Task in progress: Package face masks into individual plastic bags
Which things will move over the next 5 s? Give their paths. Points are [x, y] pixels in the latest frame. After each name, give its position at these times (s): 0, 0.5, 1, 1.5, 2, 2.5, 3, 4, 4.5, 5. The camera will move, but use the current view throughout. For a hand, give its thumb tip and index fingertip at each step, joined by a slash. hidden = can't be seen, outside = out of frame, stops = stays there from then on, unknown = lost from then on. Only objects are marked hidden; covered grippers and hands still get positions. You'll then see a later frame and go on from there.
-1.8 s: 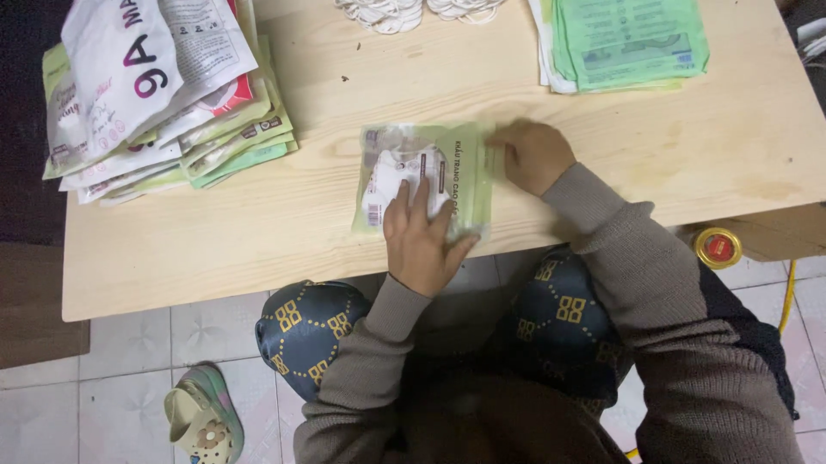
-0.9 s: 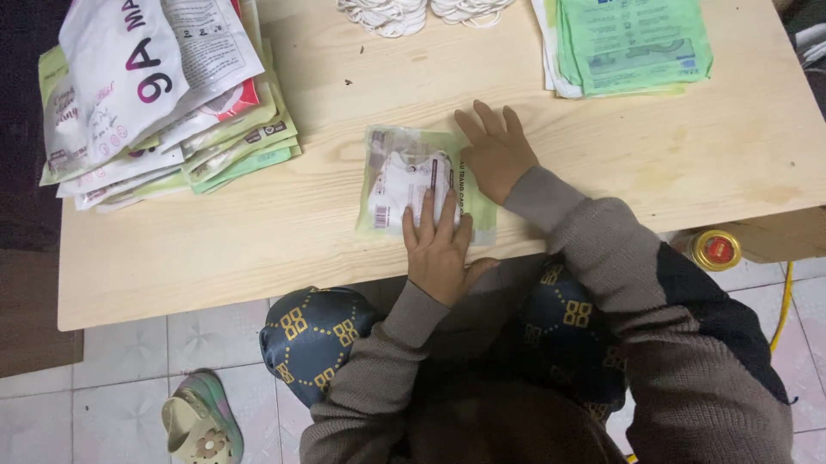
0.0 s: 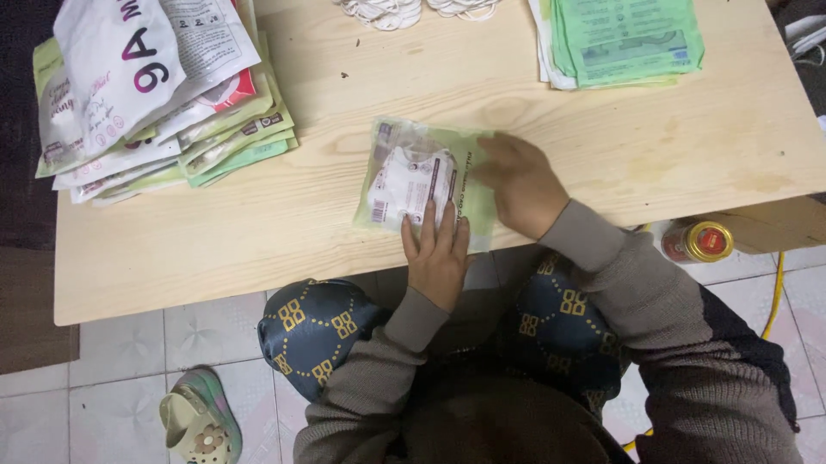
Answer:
light green mask package: [429, 183] [442, 196] [458, 199] [440, 203] [417, 157] [165, 34] [149, 48] [131, 33] stops
stack of white face masks: [462, 6] [462, 6] [462, 6] [462, 6] [462, 6] [462, 6] [462, 6] [462, 6] outside outside
left hand: [473, 255]/[465, 218] [451, 245]/[455, 234] [388, 219]/[393, 205] [388, 215]/[381, 199] [285, 180]/[287, 158] [339, 192]/[340, 181] [345, 195]/[341, 181] [358, 196]/[355, 186] [365, 197]/[364, 188] [365, 197]/[365, 187]
right hand: [493, 180]/[474, 174] [535, 171]/[525, 129] [485, 200]/[482, 160] [490, 192]/[486, 175] [444, 212]/[437, 180] [151, 5]/[168, 6] [145, 17]/[185, 29] outside outside outside

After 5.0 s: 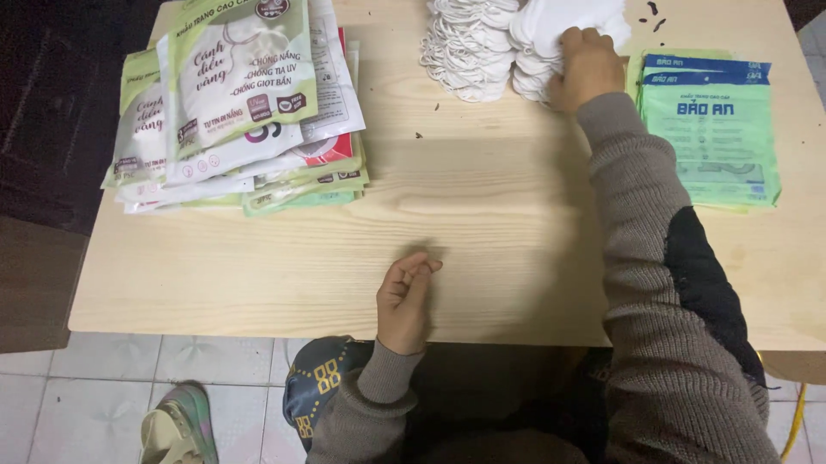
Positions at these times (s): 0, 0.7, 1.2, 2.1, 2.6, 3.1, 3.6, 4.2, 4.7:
stack of white face masks: [565, 28] [586, 19] [526, 131] [495, 183] [506, 176] [509, 199] [510, 176] [511, 182] [512, 183]
left hand: [423, 268]/[424, 258] [424, 270]/[425, 259] [425, 270]/[428, 256] [492, 289]/[492, 270] [508, 255]/[503, 219] [492, 272]/[486, 245] [484, 264]/[475, 243] [477, 251]/[472, 236] [475, 245]/[475, 233]
right hand: [559, 79]/[566, 43] [575, 67]/[583, 36] [492, 195]/[513, 157] [499, 171]/[537, 120] [525, 194]/[540, 142] [494, 217]/[504, 171] [499, 202]/[508, 156] [530, 209]/[547, 169] [538, 204]/[554, 159]

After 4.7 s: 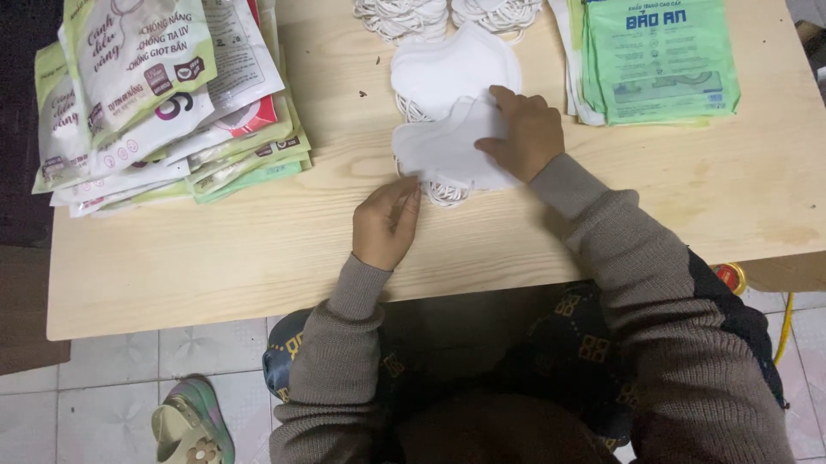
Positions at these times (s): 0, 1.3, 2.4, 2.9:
single white face mask: [458, 146] [455, 227] [398, 205] [356, 188]
single white face mask: hidden [462, 139] [471, 143] [503, 240]
left hand: [417, 189]/[417, 178] [429, 195]/[439, 186] [370, 191]/[380, 192] [344, 189]/[348, 180]
right hand: [485, 141]/[495, 91] [447, 187]/[440, 178] [488, 123]/[498, 112] [500, 209]/[483, 193]

